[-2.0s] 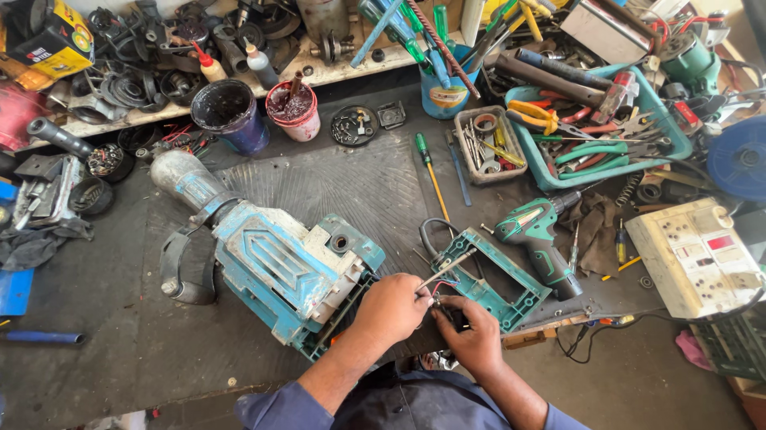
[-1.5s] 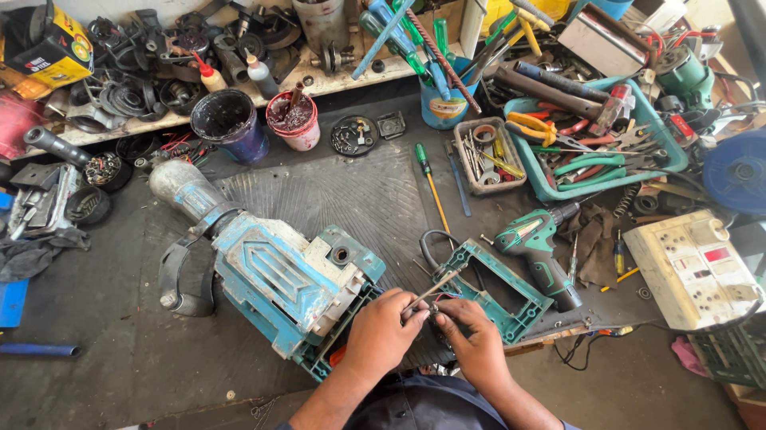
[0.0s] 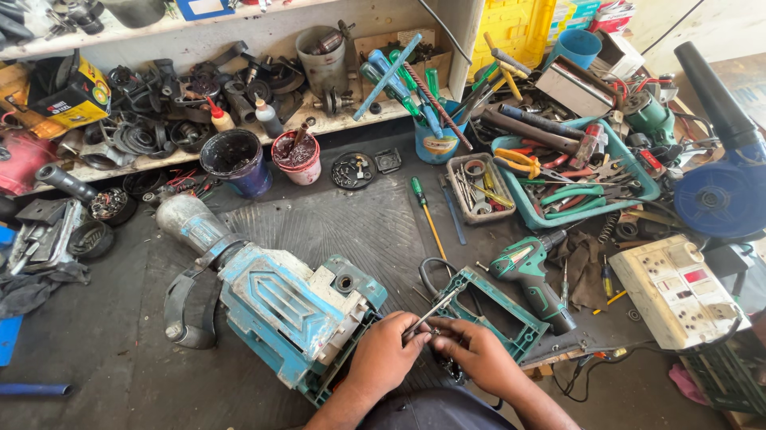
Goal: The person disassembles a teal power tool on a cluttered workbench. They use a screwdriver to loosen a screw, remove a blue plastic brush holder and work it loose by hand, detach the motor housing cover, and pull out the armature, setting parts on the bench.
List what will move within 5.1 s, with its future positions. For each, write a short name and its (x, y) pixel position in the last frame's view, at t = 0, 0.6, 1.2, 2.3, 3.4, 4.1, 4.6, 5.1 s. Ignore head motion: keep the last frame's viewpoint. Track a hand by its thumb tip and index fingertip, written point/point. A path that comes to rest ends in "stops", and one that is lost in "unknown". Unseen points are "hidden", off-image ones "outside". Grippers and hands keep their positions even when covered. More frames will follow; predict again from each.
red-handled screwdriver: (405, 333) (381, 417) outside outside outside outside outside outside
black switch with wires: (440, 349) (424, 419) outside outside outside stops
left hand: (423, 334)/(416, 327) (407, 400)/(402, 392) outside outside outside outside outside outside
right hand: (435, 337)/(427, 317) (418, 404)/(423, 394) outside outside outside outside (450, 379)/(456, 365) (478, 392)/(488, 384)

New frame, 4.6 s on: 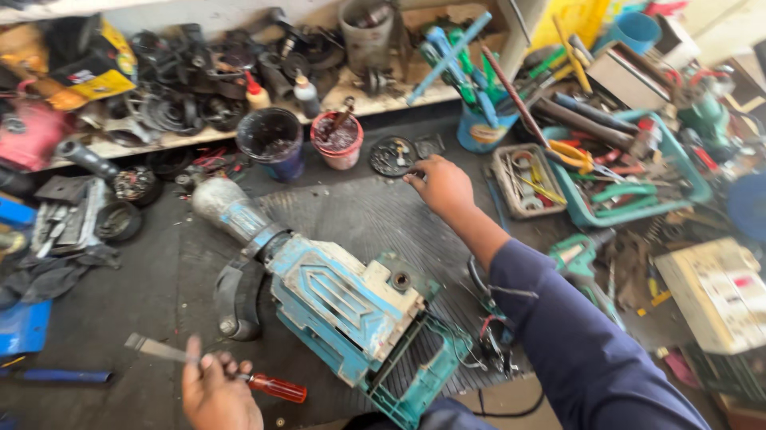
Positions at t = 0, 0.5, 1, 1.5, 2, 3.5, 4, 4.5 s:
teal and grey demolition hammer: (323, 290) (323, 290) (323, 290) (323, 290) (323, 290) (452, 298) (701, 316) outside
red-handled screwdriver: (220, 368) (354, 313) stops
teal rear handle housing with grip: (419, 368) (419, 368) (355, 254) (428, 204) (395, 194) (618, 249) stops
left hand: (206, 357)/(195, 336) (228, 321)/(193, 321) (308, 283)/(294, 274) (322, 281)/(323, 259) (325, 220)/(323, 203) (456, 320)/(406, 299) (502, 324)/(497, 317) (556, 302)/(546, 265)
right hand: (404, 181)/(411, 174) (426, 169)/(436, 162) (371, 294)/(350, 282) (417, 189)/(435, 182) (387, 201)/(410, 150) (497, 262)/(497, 252) (524, 317)/(564, 263) (546, 309)/(583, 248)

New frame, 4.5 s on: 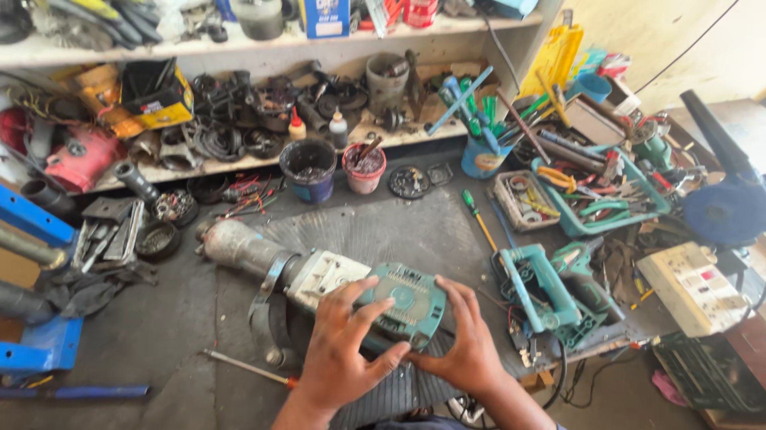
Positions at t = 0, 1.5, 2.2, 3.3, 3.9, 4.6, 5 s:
teal and grey demolition hammer: (329, 284) (283, 326) (295, 283) (277, 240) (263, 225) (253, 205) (237, 193)
blue T-handle hex key: hidden hidden (578, 64) (366, 207) (338, 211) (353, 179) (341, 186)
left hand: (400, 344)/(383, 298) (349, 360)/(338, 315) (362, 297)/(359, 272) (371, 247)/(366, 244) (376, 270)/(358, 242) (356, 258)/(343, 226) (341, 249)/(335, 208)
right hand: (406, 356)/(440, 279) (455, 176)/(469, 165) (578, 68)/(578, 53) (355, 211)/(359, 189) (329, 208)/(321, 184) (331, 194)/(344, 188) (317, 147)/(307, 141)

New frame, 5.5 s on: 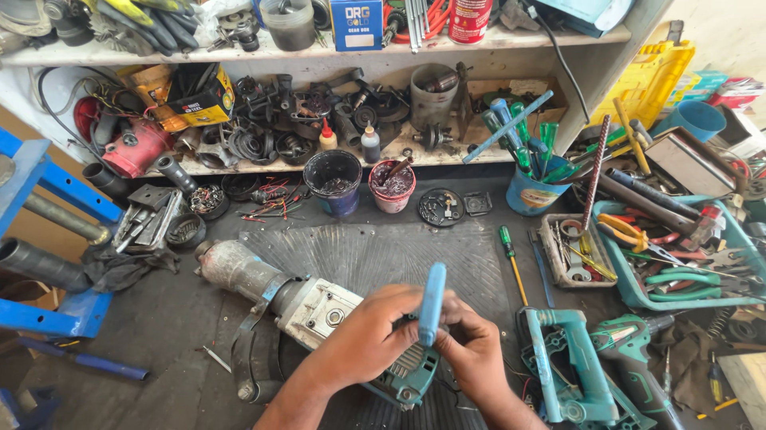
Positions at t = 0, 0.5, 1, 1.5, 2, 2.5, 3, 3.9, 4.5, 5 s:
blue T-handle hex key: (431, 305) (436, 295) (379, 294) (367, 317) (405, 263) (459, 238) (485, 229) (499, 206) (436, 213) (433, 209)
left hand: (432, 331)/(446, 305) (422, 318)/(426, 308) (381, 323)/(390, 312) (380, 343)/(361, 330) (403, 285)/(409, 275) (459, 265)/(466, 264) (501, 275)/(495, 256) (528, 211)/(523, 208) (446, 244)/(449, 228) (433, 236)/(431, 226)
right hand: (430, 333)/(432, 323) (422, 329)/(414, 322) (413, 332)/(401, 329) (379, 357)/(378, 339) (397, 302)/(397, 289) (447, 283)/(451, 265) (475, 276)/(480, 278) (466, 270)/(472, 259) (439, 253)/(447, 240) (419, 251)/(423, 240)

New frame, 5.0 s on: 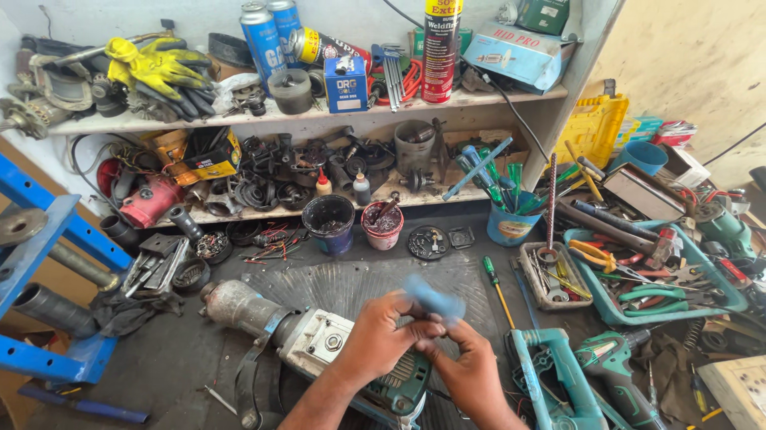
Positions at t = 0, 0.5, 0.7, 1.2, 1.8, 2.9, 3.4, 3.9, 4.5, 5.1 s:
blue T-handle hex key: (433, 300) (408, 301) (401, 306) (392, 305) (385, 306) (387, 308) (384, 312) (383, 310) (371, 311) (351, 310)
left hand: (436, 330)/(433, 319) (413, 322)/(419, 317) (414, 328)/(408, 316) (403, 336)/(406, 320) (391, 330)/(394, 319) (384, 329)/(392, 323) (386, 338)/(388, 329) (393, 341)/(377, 329) (387, 342)/(384, 319) (376, 335)/(381, 323)
right hand: (423, 342)/(426, 329) (405, 339)/(409, 323) (398, 343)/(408, 327) (393, 339)/(405, 326) (384, 340)/(392, 334) (384, 344)/(385, 334) (377, 350)/(387, 341) (376, 354)/(388, 345) (378, 357)/(390, 348) (380, 358)/(383, 345)

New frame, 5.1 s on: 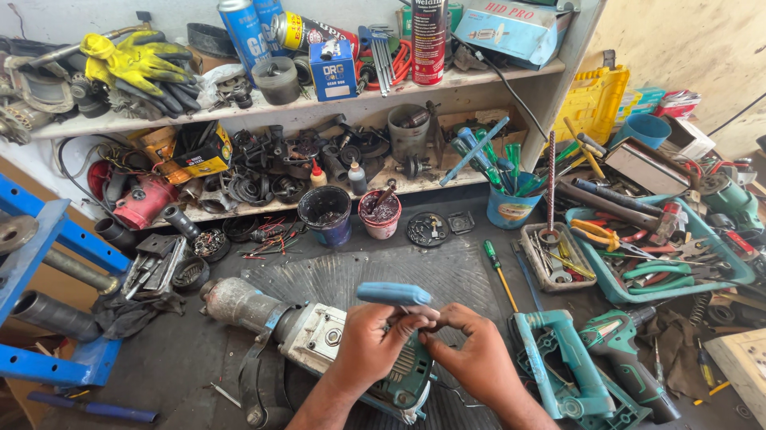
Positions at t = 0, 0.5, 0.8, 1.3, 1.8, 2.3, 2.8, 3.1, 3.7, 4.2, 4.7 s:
teal and grey demolition hammer: (321, 338) (321, 338) (321, 338) (321, 338) (321, 338) (321, 338) (357, 321) (383, 316) (437, 313) (453, 307) (464, 309)
blue T-handle hex key: (394, 295) (321, 264) (333, 261) (347, 271) (422, 351) (457, 347) (488, 374) (519, 354) (560, 337) (563, 339) (563, 326)
left hand: (422, 318)/(424, 305) (358, 277)/(368, 274) (371, 282)/(379, 273) (383, 304)/(393, 290) (433, 380)/(436, 371) (448, 388)/(444, 368) (485, 373)/(496, 323) (494, 380)/(480, 338) (525, 375)/(513, 339) (529, 384)/(529, 345) (536, 380)/(541, 322)
right hand: (422, 340)/(424, 328) (439, 273)/(439, 267) (433, 243)/(432, 232) (417, 209)/(418, 202) (424, 303)/(426, 282) (437, 365)/(444, 321) (460, 376)/(471, 374) (505, 374)/(511, 364) (564, 364)/(561, 366) (602, 359)/(580, 368) (628, 348)/(588, 313)

